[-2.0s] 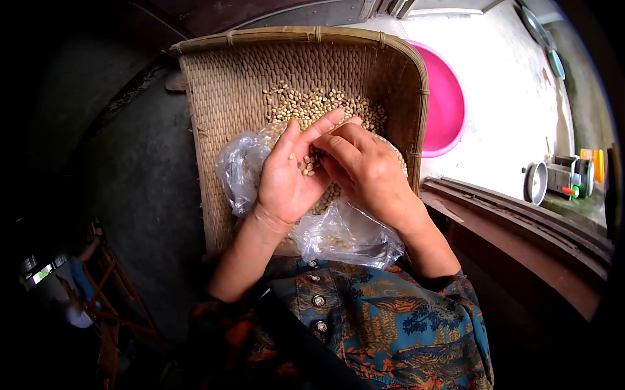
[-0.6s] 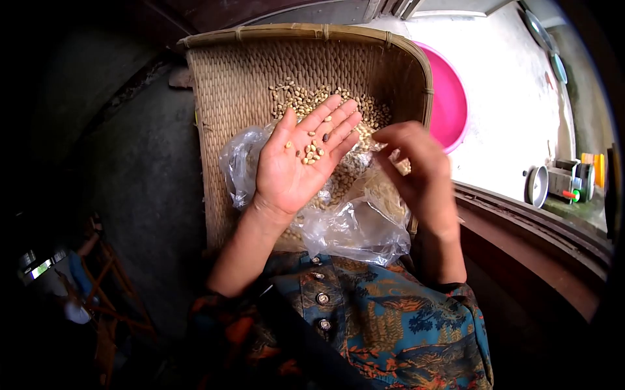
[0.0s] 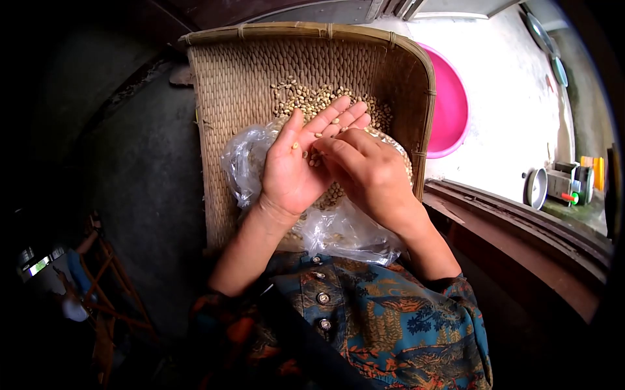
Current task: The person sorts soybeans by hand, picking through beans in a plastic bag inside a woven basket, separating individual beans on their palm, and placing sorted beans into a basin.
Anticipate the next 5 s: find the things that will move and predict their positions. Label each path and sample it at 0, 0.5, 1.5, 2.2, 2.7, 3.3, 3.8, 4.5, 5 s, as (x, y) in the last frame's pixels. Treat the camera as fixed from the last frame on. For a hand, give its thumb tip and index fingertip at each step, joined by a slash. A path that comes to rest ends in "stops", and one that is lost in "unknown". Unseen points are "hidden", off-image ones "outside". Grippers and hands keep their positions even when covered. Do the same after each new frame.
clear plastic bag of soybeans: (327, 210) (327, 210) (327, 210) (327, 210) (327, 210) (339, 190) (335, 173) (339, 177) (332, 190)
right hand: (335, 162)/(332, 149) (335, 171)/(335, 160) (314, 155)/(312, 144) (445, 113)/(457, 91) (347, 258)/(340, 200) (444, 170)/(445, 148) (365, 172)/(361, 161) (367, 144)/(371, 104) (352, 182)/(360, 178)

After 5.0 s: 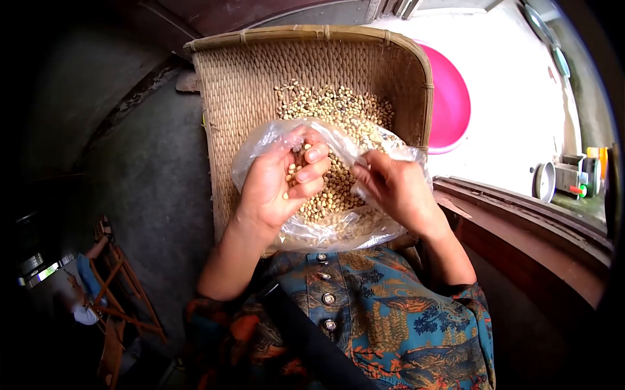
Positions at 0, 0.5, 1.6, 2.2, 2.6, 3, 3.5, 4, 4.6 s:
clear plastic bag of soybeans: (337, 185) (333, 187) (353, 197) stops
handful of soybeans: (297, 166) (278, 216) (335, 142) (344, 157) (344, 161) (341, 157) (328, 155) (321, 155) (323, 143)
pinch of soybeans: hidden hidden hidden hidden hidden (380, 133) (370, 136) (372, 131) (456, 101)
left hand: (298, 131)/(309, 141) (280, 187)/(291, 200) (320, 107)/(361, 102) (333, 122)/(369, 114) (337, 128)/(359, 129) (333, 130)/(355, 129) (328, 118)/(343, 121) (320, 120)/(339, 115) (314, 121)/(340, 110)
right hand: (357, 177)/(364, 173) (354, 199)/(362, 197) (390, 146)/(391, 134) (366, 156)/(362, 132) (367, 156)/(365, 139) (387, 122)/(369, 121) (394, 98)/(356, 112) (394, 99)/(349, 106) (465, 107)/(437, 69)

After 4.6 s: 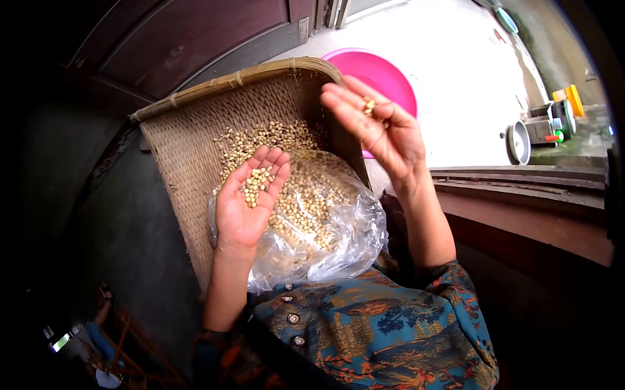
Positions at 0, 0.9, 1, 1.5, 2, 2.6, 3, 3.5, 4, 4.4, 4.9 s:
clear plastic bag of soybeans: (308, 216) (308, 216) (308, 216) (308, 216) (308, 216) (308, 216) (308, 216) (308, 216) (308, 216) (308, 216) (295, 221)
handful of soybeans: (257, 184) (245, 184) (245, 184) (255, 189) (261, 193) (258, 186) (257, 187) (253, 187) (231, 184) (219, 184) (236, 178)
pinch of soybeans: hidden hidden hidden hidden hidden (288, 144) (304, 146) (304, 143) hidden hidden hidden
left hand: (244, 166)/(264, 150) (228, 167)/(249, 147) (226, 165)/(252, 145) (235, 161)/(267, 144) (246, 164)/(270, 148) (241, 163)/(272, 146) (236, 165)/(252, 154) (234, 165)/(255, 152) (213, 167)/(236, 147) (202, 168)/(218, 150) (227, 159)/(239, 145)
right hand: (379, 109)/(343, 80) (340, 83)/(331, 54) (298, 103)/(284, 83) (282, 182)/(265, 163) (278, 180)/(268, 166) (297, 124)/(285, 138) (324, 100)/(264, 124) (311, 144)/(271, 121) (300, 119)/(275, 79) (381, 84)/(367, 45) (314, 194)/(316, 159)

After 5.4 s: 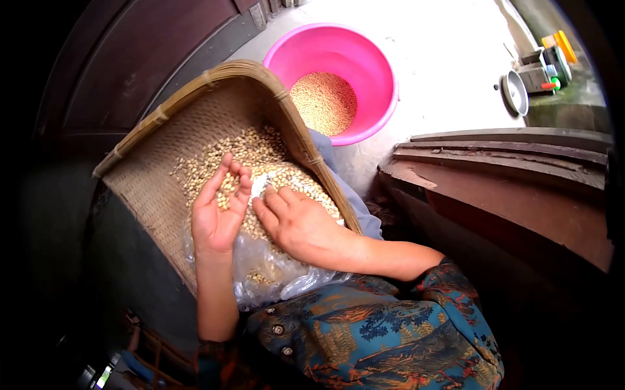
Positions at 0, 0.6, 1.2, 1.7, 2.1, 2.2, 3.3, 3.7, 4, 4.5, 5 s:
clear plastic bag of soybeans: (273, 244) (269, 242) (264, 243) (276, 220) stops
handful of soybeans: (226, 191) (219, 203) (221, 213) (222, 213) (223, 211) (226, 205) (229, 205) (229, 206) (230, 206) (228, 203) (231, 195)
left hand: (216, 172)/(228, 155) (208, 184)/(219, 165) (211, 196)/(218, 177) (209, 196)/(216, 181) (210, 197)/(215, 187) (215, 193)/(219, 185) (214, 195)/(223, 188) (213, 196)/(222, 188) (213, 194)/(223, 188) (213, 193)/(219, 187) (218, 189)/(224, 178)
right hand: (275, 225)/(260, 198) (276, 238)/(261, 209) (274, 245)/(265, 222) (371, 93)/(368, 92) (355, 109)/(356, 112) (349, 118)/(353, 116) (337, 104)/(337, 105) (327, 87)/(322, 88) (349, 110)/(348, 111) (347, 118)/(347, 121) (332, 111)/(327, 110)

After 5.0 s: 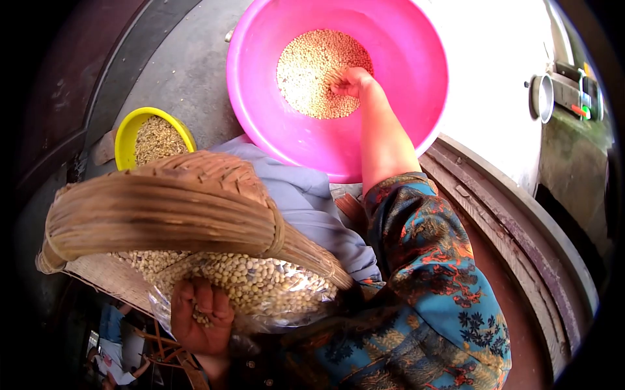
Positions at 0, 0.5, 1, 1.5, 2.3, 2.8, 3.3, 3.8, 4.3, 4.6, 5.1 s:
right hand: (339, 76)/(332, 73) (346, 80)/(344, 82) (335, 73)/(332, 71) (326, 74)/(321, 63) (293, 111)/(287, 108) (341, 74)/(339, 70) (337, 81)/(338, 72) (335, 83)/(337, 78) (332, 79)/(336, 79) (321, 41)/(323, 40) (383, 356)/(320, 354)

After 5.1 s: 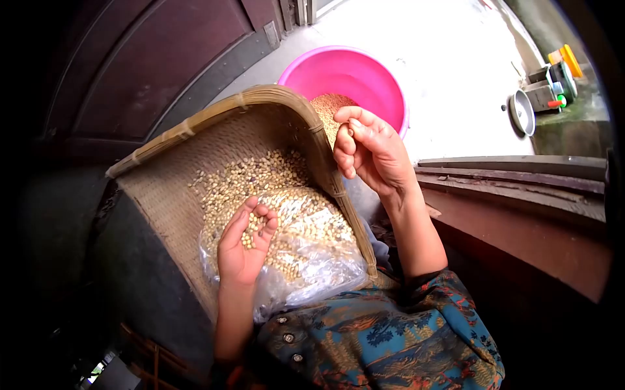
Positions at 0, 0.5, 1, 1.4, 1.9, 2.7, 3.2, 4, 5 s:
handful of soybeans: (252, 228) (248, 241) (245, 246) (221, 260) (220, 267) (234, 253) (237, 257) (239, 252) (250, 252)
single soybean: (350, 131) (321, 168) hidden hidden hidden hidden hidden hidden hidden
left hand: (243, 215)/(253, 199) (240, 228)/(249, 208) (233, 233)/(244, 218) (192, 247)/(215, 223) (188, 251)/(215, 227) (204, 237)/(235, 214) (208, 238)/(242, 212) (210, 234)/(244, 213) (224, 230)/(250, 223)
right hand: (360, 120)/(337, 116) (336, 160)/(301, 156) (320, 188)/(305, 191) (261, 214)/(254, 207) (230, 266)/(221, 257) (294, 182)/(285, 170) (255, 255)/(243, 246) (297, 189)/(289, 188) (258, 239)/(252, 235)

